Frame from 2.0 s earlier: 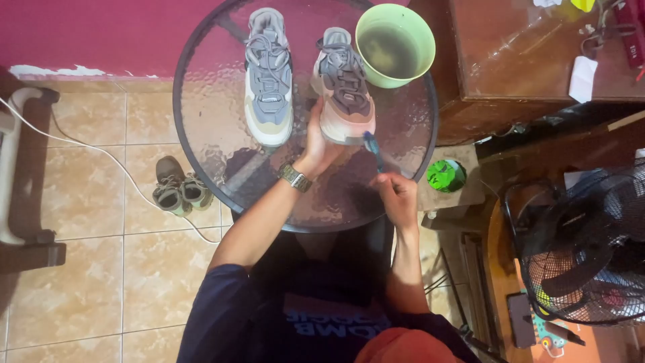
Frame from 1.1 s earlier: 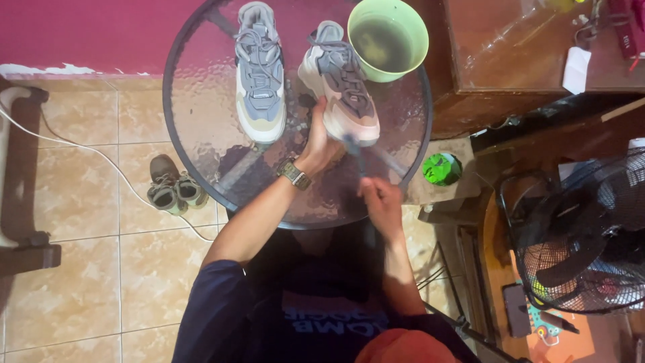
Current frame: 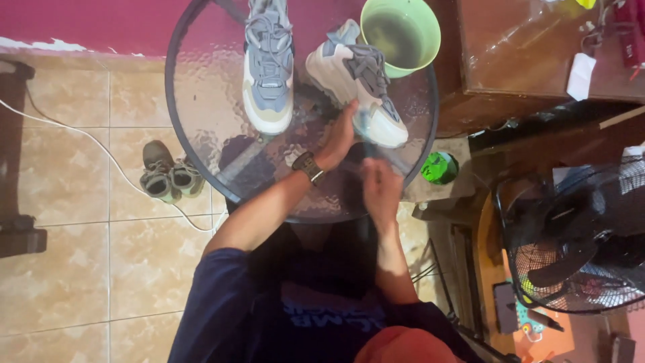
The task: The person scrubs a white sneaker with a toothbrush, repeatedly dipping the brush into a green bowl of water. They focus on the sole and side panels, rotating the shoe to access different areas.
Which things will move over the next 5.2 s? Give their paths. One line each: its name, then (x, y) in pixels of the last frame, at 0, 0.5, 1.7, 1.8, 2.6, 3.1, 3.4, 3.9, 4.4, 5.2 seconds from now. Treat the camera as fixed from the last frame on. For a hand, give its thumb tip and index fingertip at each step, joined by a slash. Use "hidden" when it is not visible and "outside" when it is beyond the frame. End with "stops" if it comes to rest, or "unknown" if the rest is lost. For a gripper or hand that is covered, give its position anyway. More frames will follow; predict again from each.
white and grey sneaker: (356, 87) (354, 84) (352, 84) (351, 82) (340, 82) (340, 80) (339, 79) (337, 78) (336, 81) (341, 80)
blue toothbrush: (366, 143) (384, 139) (367, 150) (384, 149) (375, 152) (356, 157) (391, 147) (389, 141) (383, 132) (373, 130)
left hand: (355, 96)/(355, 102) (361, 88)/(358, 110) (355, 92)/(353, 100) (352, 87)/(353, 96) (334, 82)/(343, 87) (332, 85)/(345, 88) (328, 80)/(347, 85) (320, 78)/(338, 84) (317, 86)/(335, 85) (326, 87)/(343, 91)
right hand: (368, 161)/(365, 168) (383, 162)/(374, 172) (377, 171)/(371, 175) (383, 167)/(377, 175) (371, 170)/(363, 176) (360, 172)/(353, 180) (387, 166)/(374, 171) (393, 150)/(393, 166) (388, 140)/(389, 159) (384, 139)/(379, 136)

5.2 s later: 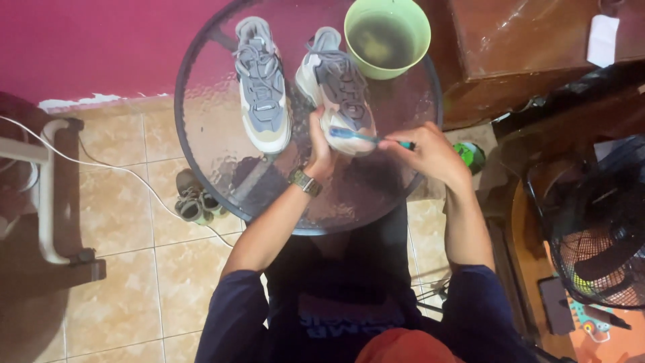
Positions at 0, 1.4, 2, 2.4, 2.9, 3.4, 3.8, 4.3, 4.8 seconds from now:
white and grey sneaker: (338, 93) (371, 119) (389, 136) (377, 123) (377, 121) (376, 121) (374, 119) (373, 118) (371, 114)
blue toothbrush: (369, 138) (432, 154) (478, 120) (460, 102) (384, 154) (378, 156) (411, 137) (405, 142) (403, 135)
left hand: (323, 102)/(342, 102) (338, 112)/(342, 122) (332, 108)/(344, 115) (362, 126)/(344, 109) (362, 131)/(341, 104) (356, 119)/(314, 94) (355, 121)/(318, 86) (355, 122)/(322, 88) (351, 117)/(315, 79)
right hand: (381, 146)/(376, 144) (408, 169)/(416, 156) (446, 159)/(448, 123) (455, 127)/(457, 106) (387, 173)/(387, 163) (384, 177)/(385, 164) (413, 168)/(417, 154) (410, 164)/(411, 151) (407, 159)/(410, 146)

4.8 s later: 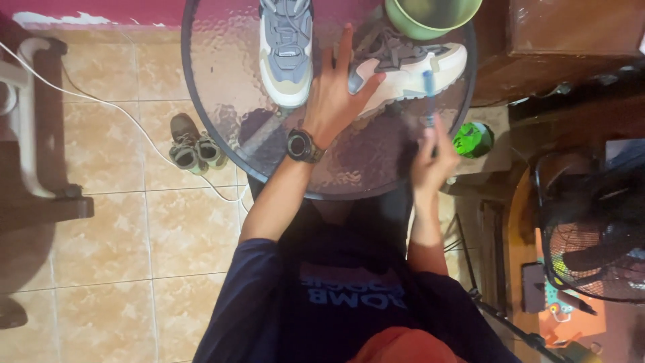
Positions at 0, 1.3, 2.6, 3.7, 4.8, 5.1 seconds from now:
white and grey sneaker: (405, 75) (400, 71) (396, 65) stops
blue toothbrush: (431, 103) (415, 116) (419, 110) (415, 107) (406, 120) (405, 120)
left hand: (382, 75)/(348, 24) (376, 70)/(341, 20) (379, 63)/(340, 33) stops
right hand: (431, 130)/(436, 116) (425, 139)/(419, 131) (418, 135)/(420, 118) (427, 134)/(426, 116) (417, 146)/(417, 129) (417, 149)/(417, 129)

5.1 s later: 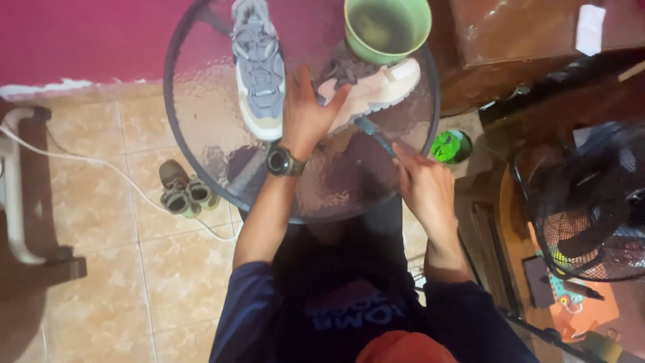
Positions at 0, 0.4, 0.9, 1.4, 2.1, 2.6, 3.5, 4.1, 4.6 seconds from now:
blue toothbrush: (381, 138) (423, 72) (410, 57) (426, 37) (430, 37) (422, 125) (370, 143) (393, 130) (379, 135)
left hand: (348, 89)/(309, 68) (349, 89)/(309, 66) (347, 88)/(306, 67) (348, 89)/(309, 68) (348, 88)/(312, 70) (351, 92)/(314, 73) (337, 83)/(316, 79) stops
right hand: (397, 163)/(393, 145) (438, 94)/(433, 72) (422, 56)/(425, 66) (439, 44)/(441, 51) (444, 55)/(443, 58) (427, 133)/(423, 128) (378, 169)/(375, 169) (401, 151)/(400, 143) (388, 158)/(383, 157)

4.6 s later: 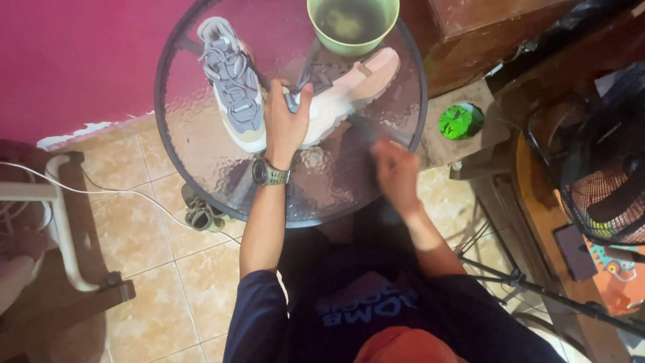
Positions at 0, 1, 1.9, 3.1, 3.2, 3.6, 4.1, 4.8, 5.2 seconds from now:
blue toothbrush: (364, 127) (368, 136) (342, 161) (349, 153) (363, 131) (355, 144) (356, 145) (382, 126) (355, 140)
left hand: (308, 86)/(289, 83) (310, 91)/(283, 82) (309, 91)/(289, 94) stops
right hand: (376, 149)/(372, 149) (381, 158)/(377, 155) (362, 176)/(359, 176) (363, 172)/(362, 162) (377, 155)/(377, 144) (374, 164)/(368, 162) (372, 163)/(369, 150) (394, 149)/(393, 136) (366, 165)/(366, 149)

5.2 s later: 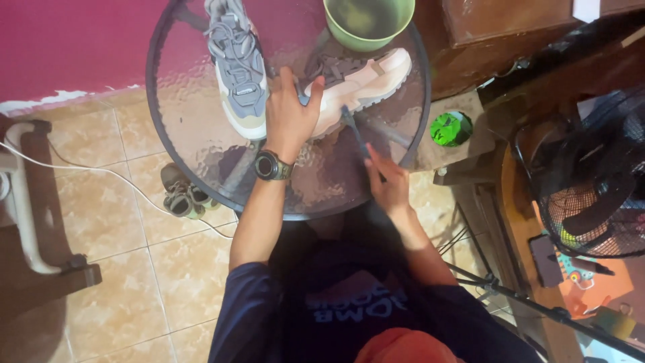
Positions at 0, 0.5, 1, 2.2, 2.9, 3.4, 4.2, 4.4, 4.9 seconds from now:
blue toothbrush: (358, 136) (393, 113) (361, 141) (413, 19) (400, 12) (386, 24) (352, 148) (351, 144) (356, 143)
left hand: (320, 79)/(296, 86) (322, 84)/(293, 75) (320, 81)/(293, 72) (318, 80)/(291, 72) (318, 79)/(295, 81) (321, 81)/(295, 81) (331, 84)/(298, 75) (331, 87)/(298, 79) (331, 89)/(299, 84)
right hand: (367, 163)/(368, 146) (402, 133)/(399, 122) (377, 162)/(373, 159) (449, 1)/(408, 13) (423, 8)/(397, 9) (422, 15)/(389, 21) (369, 159)/(373, 153) (366, 166)/(368, 161) (372, 165)/(374, 164)

